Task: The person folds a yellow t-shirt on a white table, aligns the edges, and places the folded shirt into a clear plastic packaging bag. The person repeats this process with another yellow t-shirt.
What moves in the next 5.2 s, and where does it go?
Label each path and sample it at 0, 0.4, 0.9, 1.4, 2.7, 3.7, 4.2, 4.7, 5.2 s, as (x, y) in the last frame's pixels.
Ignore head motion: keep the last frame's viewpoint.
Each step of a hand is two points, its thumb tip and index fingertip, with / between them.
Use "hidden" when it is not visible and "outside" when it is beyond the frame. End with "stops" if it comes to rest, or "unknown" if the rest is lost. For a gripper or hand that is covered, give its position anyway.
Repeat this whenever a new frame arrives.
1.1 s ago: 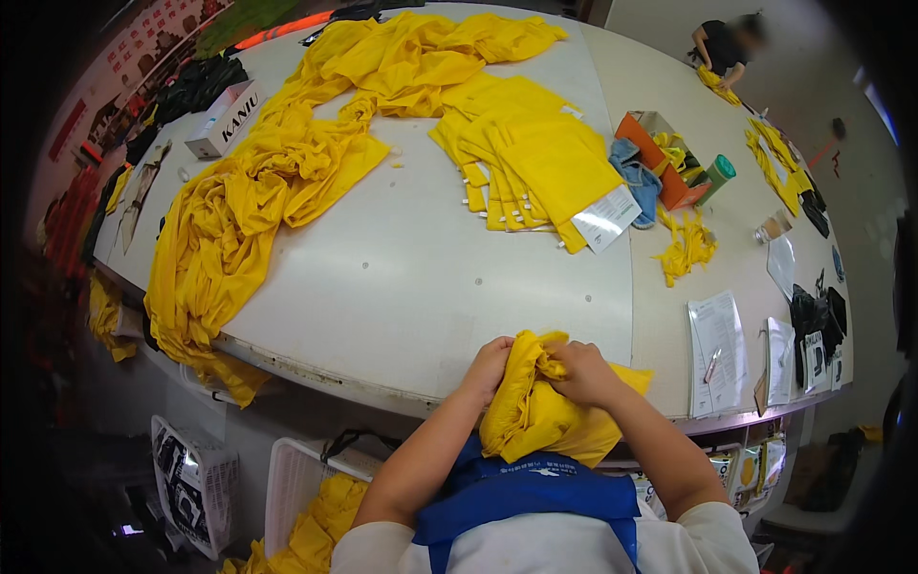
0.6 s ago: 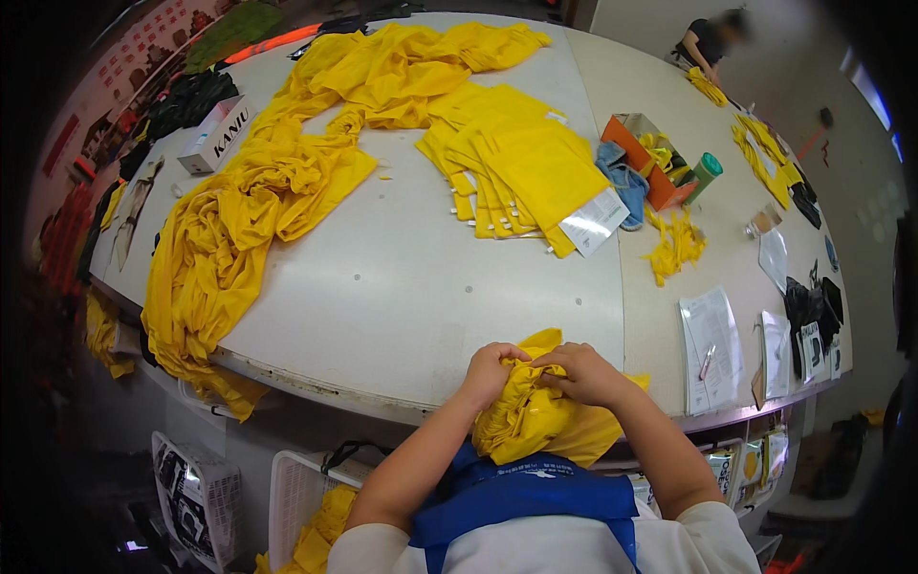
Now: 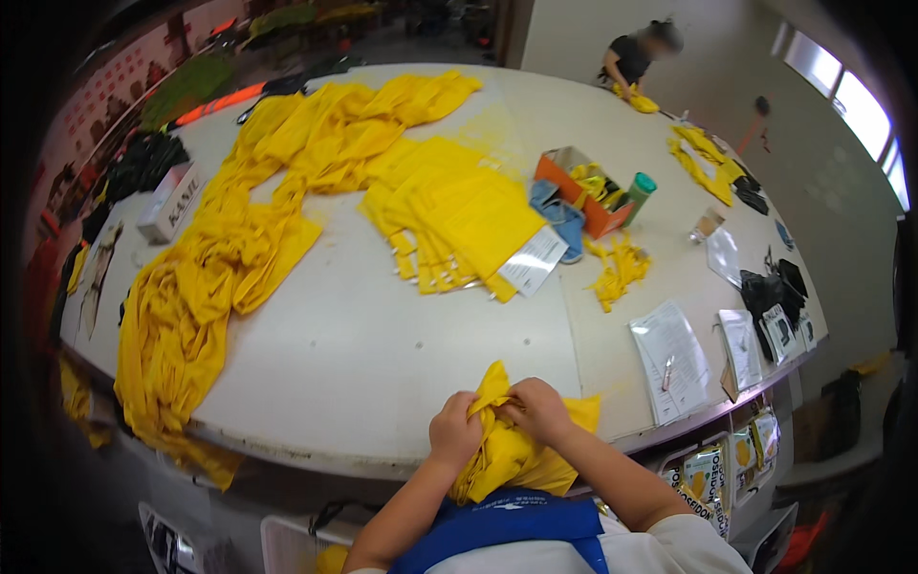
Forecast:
yellow fabric zip pouch: (542, 452) (525, 447) (522, 442) (517, 435) (533, 385) (513, 410) (522, 404) (525, 406) (525, 411)
crumpled yellow garment: (491, 445) (474, 435) (475, 422) (465, 415) (491, 389) (478, 392) hidden hidden hidden
left hand: (477, 409)/(479, 397) (456, 422)/(456, 410) (463, 416)/(463, 404) (448, 416)/(441, 409) (478, 410)/(472, 406) (465, 422)/(456, 410) (480, 412)/(475, 408) (497, 417)/(490, 413) (488, 412)/(483, 405)
right hand: (504, 407)/(510, 390) (489, 407)/(497, 383) (474, 418)/(493, 381) (480, 400)/(492, 379) (513, 419)/(498, 404) (485, 387)/(490, 379) (483, 409)/(483, 390) (497, 426)/(494, 389) (502, 470)/(494, 466)

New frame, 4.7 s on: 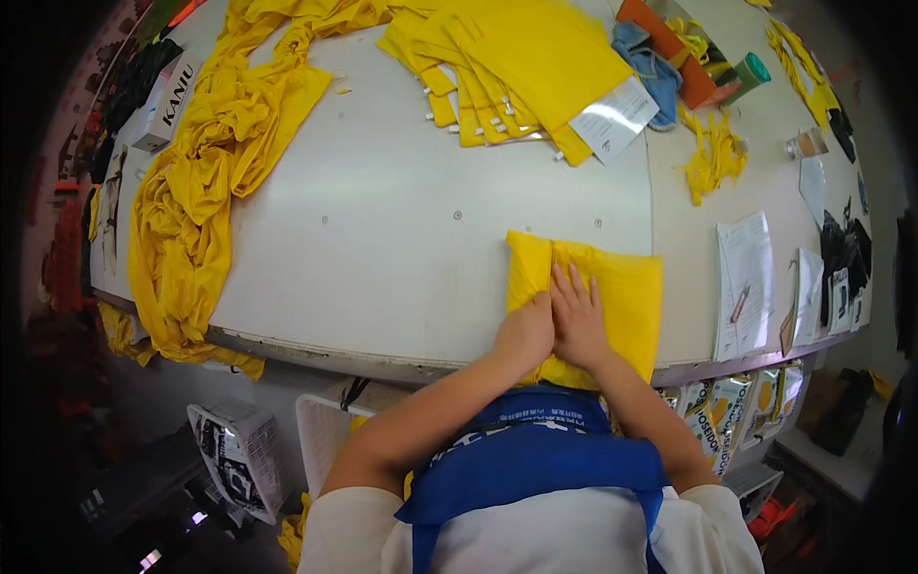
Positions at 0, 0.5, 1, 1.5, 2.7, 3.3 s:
yellow fabric zip pouch: (585, 309) (584, 316) (585, 311) (591, 307) (592, 328) (580, 349)
left hand: (549, 318)/(542, 311) (540, 306)/(534, 296) (496, 317)/(495, 303) (552, 320)/(522, 285) (546, 333)/(518, 287) (534, 371)/(509, 306)
right hand: (548, 326)/(550, 280) (545, 390)/(536, 383) (584, 309)/(595, 270) (562, 313)/(575, 270) (570, 304)/(572, 299) (576, 289)/(578, 286)

